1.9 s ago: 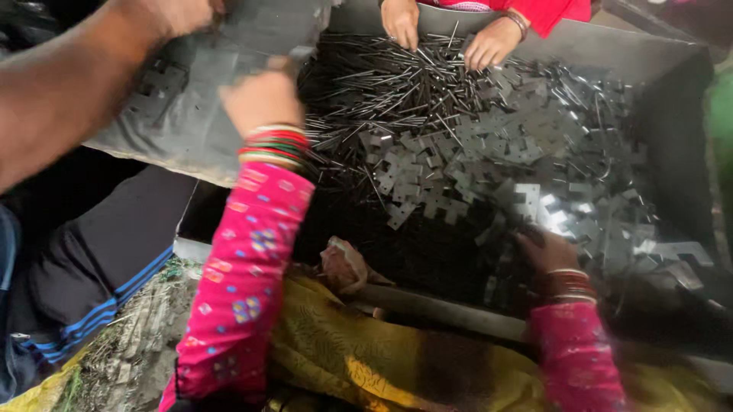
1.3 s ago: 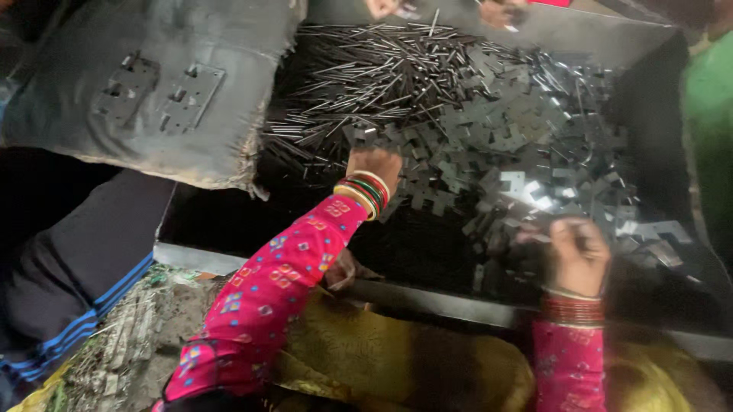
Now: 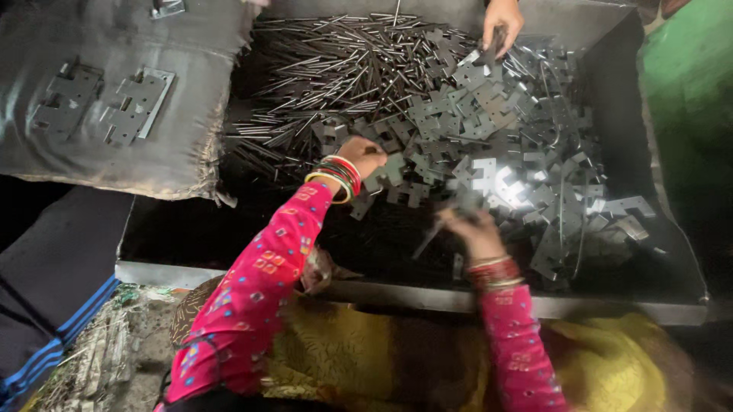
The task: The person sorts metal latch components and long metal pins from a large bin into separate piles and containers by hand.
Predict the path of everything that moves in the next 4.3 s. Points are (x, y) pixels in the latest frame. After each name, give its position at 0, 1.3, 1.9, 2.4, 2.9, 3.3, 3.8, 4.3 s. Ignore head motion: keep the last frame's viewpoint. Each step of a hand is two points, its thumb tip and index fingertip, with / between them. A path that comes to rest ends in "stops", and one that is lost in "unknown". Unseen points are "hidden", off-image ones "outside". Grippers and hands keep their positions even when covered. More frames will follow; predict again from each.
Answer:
notched steel hinge piece: (384, 154) (393, 148) (229, 39) (121, 65) (119, 69) (119, 69) hidden hidden
notched steel hinge piece: hidden hidden hidden hidden (342, 148) (353, 153) (429, 131) (447, 213)
flat steel hinge leaf: hidden hidden hidden hidden (433, 224) (469, 227) (466, 231) hidden
left hand: (383, 160)/(378, 157) (388, 169)/(390, 144) (232, 79)/(226, 52) (132, 68)/(121, 59) (355, 169)/(350, 168) (364, 175)/(356, 176) (408, 126)/(414, 124) (445, 228)/(432, 218)
right hand: (444, 215)/(445, 209) (510, 194)/(491, 187) (405, 272)/(399, 258) (402, 271)/(396, 255) (418, 244)/(415, 230) (462, 215)/(452, 215) (479, 209)/(462, 204) (476, 201)/(436, 200)

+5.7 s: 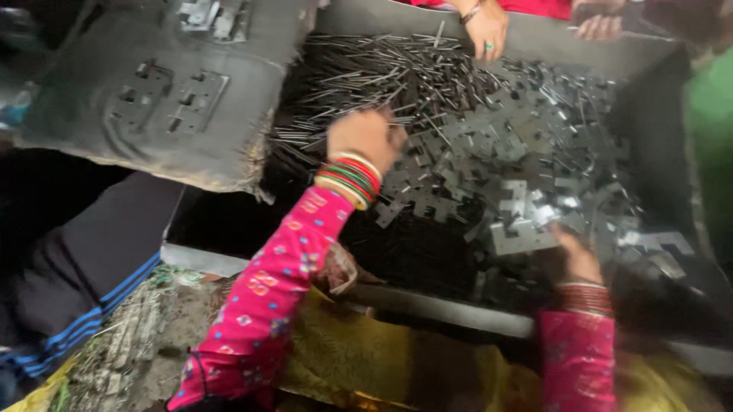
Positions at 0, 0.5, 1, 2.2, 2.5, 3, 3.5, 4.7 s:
notched steel hinge piece: hidden (395, 183) (447, 192) (457, 164) (463, 169) (472, 201) (271, 59) (166, 49)
flat steel hinge leaf: (523, 237) (503, 235) hidden hidden hidden hidden hidden hidden
left hand: (395, 134)/(376, 129) (398, 206)/(397, 208) (441, 190)/(436, 183) (459, 159)/(456, 157) (466, 166)/(462, 161) (459, 207)/(460, 194) (251, 88)/(252, 88) (401, 181)/(401, 175)
right hand: (556, 233)/(551, 223) (486, 247)/(493, 236) (426, 274)/(436, 269) (464, 252)/(467, 245) (575, 234)/(552, 235) (494, 233)/(491, 232) (495, 253)/(511, 250) (500, 235)/(500, 230)

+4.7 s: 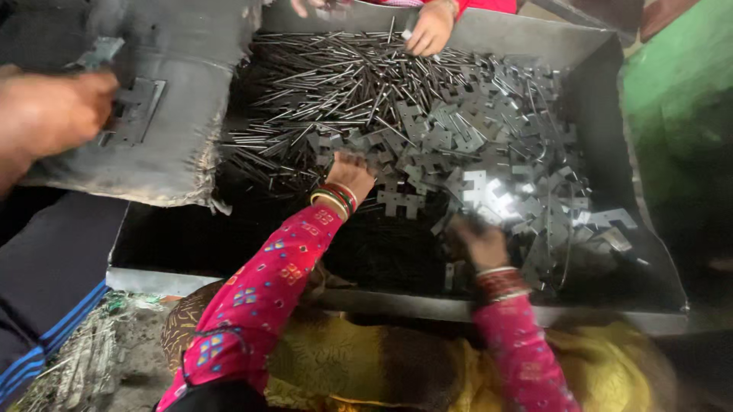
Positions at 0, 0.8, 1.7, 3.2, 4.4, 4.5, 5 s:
notched steel hinge piece: (357, 149) (393, 145) (426, 179) (143, 35) hidden hidden hidden
notched steel hinge piece: hidden hidden hidden hidden (410, 161) (413, 148) (387, 139)
left hand: (366, 179)/(365, 172) (398, 122)/(397, 130) (415, 186)/(417, 170) (169, 58)/(158, 45) (397, 150)/(399, 155) (394, 128)/(400, 143) (382, 134)/(385, 127)
right hand: (463, 223)/(463, 219) (422, 247)/(427, 225) (457, 222)/(471, 220) (473, 223)/(471, 213) (409, 270)/(416, 264) (410, 264)/(417, 256) (420, 252)/(426, 241)

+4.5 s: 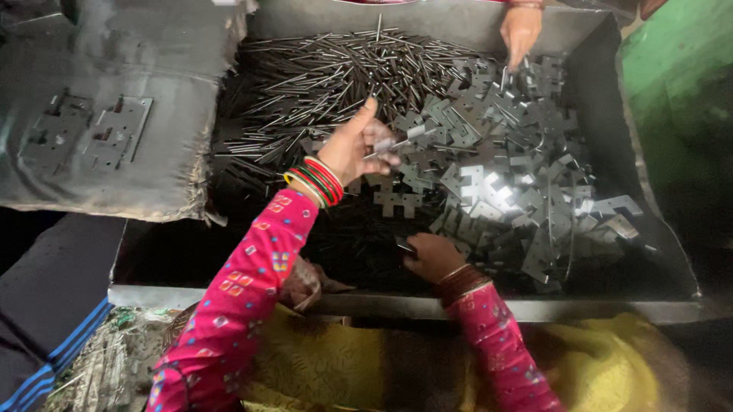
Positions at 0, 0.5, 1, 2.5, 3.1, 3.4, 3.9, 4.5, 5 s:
notched steel hinge piece: (399, 142) (374, 134) (405, 161) (118, 97) (128, 134) stops
notched steel hinge piece: hidden hidden hidden hidden (338, 154) (354, 165) (416, 164) (418, 170) (444, 225)
flat steel hinge leaf: hidden hidden hidden hidden (516, 214) (493, 218) hidden hidden hidden
left hand: (378, 122)/(386, 138) (368, 129)/(370, 121) (400, 149)/(410, 149) (146, 109)/(148, 113) (358, 179)/(357, 181) (363, 179)/(361, 175) (404, 166)/(409, 154) (395, 117)/(427, 164) (444, 236)/(424, 217)
right hand: (405, 259)/(412, 251) (415, 246)/(420, 235) (510, 201)/(491, 203) (458, 226)/(474, 218) (544, 199)/(512, 197) (483, 208)/(486, 203) (420, 236)/(423, 227) (446, 199)/(453, 188) (463, 205)/(445, 213)

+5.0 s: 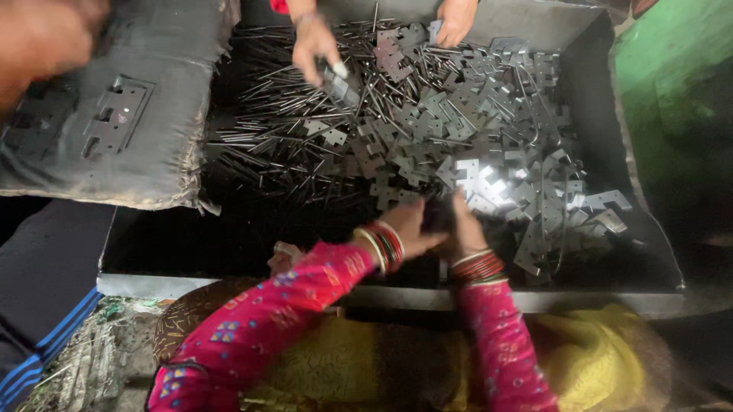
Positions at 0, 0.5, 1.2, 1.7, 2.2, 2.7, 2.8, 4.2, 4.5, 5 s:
notched steel hinge piece: (438, 215) (419, 177) (193, 48) (81, 70) (81, 70) (81, 70) (81, 70) hidden hidden hidden
notched steel hinge piece: hidden hidden hidden hidden (327, 143) (350, 153) (349, 153) (262, 67) (99, 99) (95, 88)
left hand: (438, 227)/(417, 208) (409, 187)/(411, 168) (203, 81)/(210, 76) (232, 64)/(219, 52) (340, 169)/(342, 159) (351, 175)/(349, 175) (358, 186)/(354, 177) (277, 97)/(274, 91) (111, 87)/(102, 83) (386, 187)/(385, 186)
right hand: (457, 196)/(439, 204) (420, 228)/(426, 214) (472, 198)/(477, 199) (465, 204)/(470, 202) (549, 218)/(522, 200) (418, 219)/(423, 213) (417, 220)/(419, 218) (442, 227)/(455, 215) (446, 226)/(454, 218) (467, 207)/(464, 194)

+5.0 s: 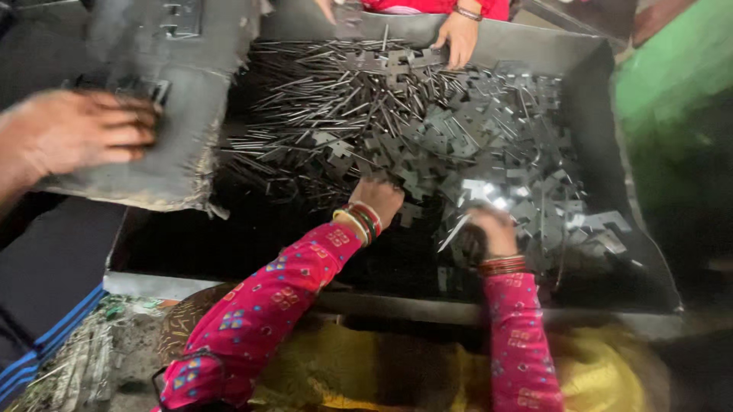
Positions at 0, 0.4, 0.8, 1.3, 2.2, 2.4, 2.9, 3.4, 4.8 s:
notched steel hinge piece: (387, 177) (407, 185) (417, 182) (420, 154) (235, 54) (137, 95) (134, 120) stops
notched steel hinge piece: hidden hidden hidden hidden hidden hidden (372, 157) (392, 169) (320, 74)
left hand: (395, 197)/(394, 196) (409, 213)/(412, 204) (408, 192)/(405, 182) (420, 153)/(419, 158) (226, 91)/(226, 91) (133, 96)/(124, 94) (384, 180)/(384, 169) (387, 154)/(388, 152) (315, 120)/(314, 106)
right hand: (473, 220)/(471, 207) (464, 216)/(471, 212) (431, 226)/(435, 222) (474, 202)/(474, 196) (444, 231)/(462, 223) (445, 238)/(465, 230) (476, 219)/(483, 196) (423, 224)/(432, 221) (467, 205)/(490, 187)

